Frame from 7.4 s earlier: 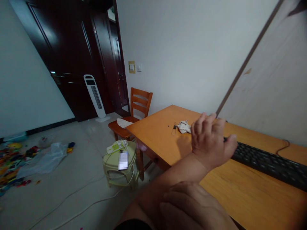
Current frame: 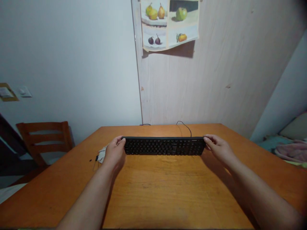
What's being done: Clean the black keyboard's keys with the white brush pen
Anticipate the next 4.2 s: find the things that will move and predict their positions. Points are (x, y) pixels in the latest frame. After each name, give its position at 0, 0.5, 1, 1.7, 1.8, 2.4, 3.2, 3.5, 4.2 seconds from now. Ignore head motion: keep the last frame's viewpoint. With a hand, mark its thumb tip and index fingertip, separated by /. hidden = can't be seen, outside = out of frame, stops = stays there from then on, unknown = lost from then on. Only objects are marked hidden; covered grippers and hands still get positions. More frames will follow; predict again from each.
black keyboard: (164, 146) (164, 145) (166, 161) (165, 164) (165, 164) (165, 164) (165, 164) (165, 164) (165, 161)
right hand: (203, 138)/(202, 137) (204, 138)/(202, 137) (211, 164)/(208, 157) (188, 162)/(191, 143) (177, 174)/(179, 156) (171, 172)/(172, 153) (175, 180)/(175, 160) (201, 161)/(205, 147) (205, 161)/(204, 154)

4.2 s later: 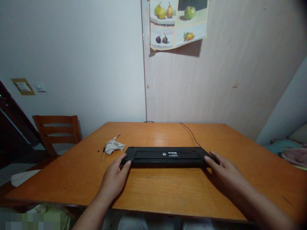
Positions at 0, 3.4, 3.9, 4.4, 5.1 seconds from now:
black keyboard: (167, 157) (170, 144) (168, 152) (169, 152) (167, 156)
left hand: (130, 162)/(127, 155) (131, 132)/(128, 136) (134, 139)/(131, 144) (134, 141)/(132, 144) (135, 142)/(131, 153)
right hand: (206, 159)/(206, 152) (212, 134)/(210, 138) (202, 141)/(202, 148) (200, 142)/(200, 148) (198, 146)/(201, 153)

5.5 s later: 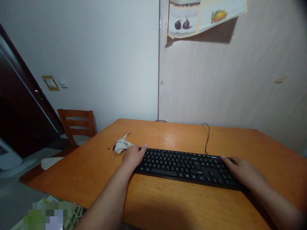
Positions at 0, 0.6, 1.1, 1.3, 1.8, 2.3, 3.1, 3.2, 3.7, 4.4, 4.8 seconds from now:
white brush pen: (126, 135) (126, 135) (126, 135) (126, 135) (131, 133) (144, 129) (173, 155) (174, 156) (190, 142) (157, 140) (148, 139)
crumpled white cloth: (122, 146) (114, 146) (104, 151) (113, 149) stops
left hand: (146, 145)/(142, 155) (133, 145)/(133, 147) (127, 141)/(126, 141) (128, 139)/(127, 138) (129, 135)/(129, 135) (145, 128)/(147, 127) (174, 151)/(172, 149) (175, 151)/(173, 151) (147, 129)/(148, 133) (134, 132)/(145, 138) (134, 132)/(146, 138)
right hand: (222, 156)/(224, 162) (230, 152)/(230, 153) (232, 152)/(231, 154) (233, 152)/(232, 153) (231, 150)/(228, 152) (232, 151)/(228, 151) (182, 165)/(180, 143) (176, 165)/(172, 145) (188, 139)/(188, 144) (156, 136)/(160, 141) (146, 138)/(149, 142)

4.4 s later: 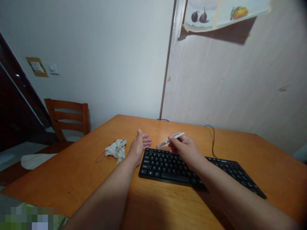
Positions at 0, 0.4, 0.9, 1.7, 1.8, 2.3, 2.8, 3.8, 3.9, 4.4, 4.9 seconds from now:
white brush pen: (170, 140) (157, 138) (165, 142) (172, 145) (175, 145) (192, 147) (198, 143) (169, 139) (172, 136) (177, 140) (183, 139)
left hand: (139, 129)/(149, 136) (138, 130)/(151, 137) (139, 130)/(152, 138) (142, 129)/(153, 139) (142, 129)/(153, 140) (144, 130)/(154, 140) stops
right hand: (168, 135)/(170, 141) (154, 137)/(156, 142) (165, 140)/(166, 145) (169, 143)/(171, 146) (173, 143)/(174, 147) (189, 144)/(191, 150) (194, 139)/(196, 144) (168, 137)/(169, 139) (170, 135)/(171, 137) (173, 138)/(175, 142) (180, 137)/(181, 139)

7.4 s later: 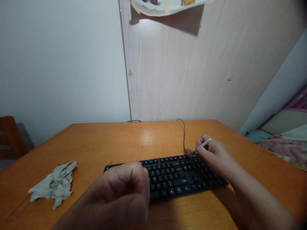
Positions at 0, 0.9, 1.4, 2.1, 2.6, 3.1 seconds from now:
white brush pen: (200, 147) (200, 147) (220, 137) (214, 141) (214, 142) (209, 146)
left hand: (125, 210)/(133, 217) (138, 157)/(134, 164) stops
right hand: (196, 147)/(198, 150) (198, 143)/(200, 149) (215, 140)/(216, 144) (210, 141)/(213, 145) (210, 140)/(213, 144) (207, 143)/(210, 147)

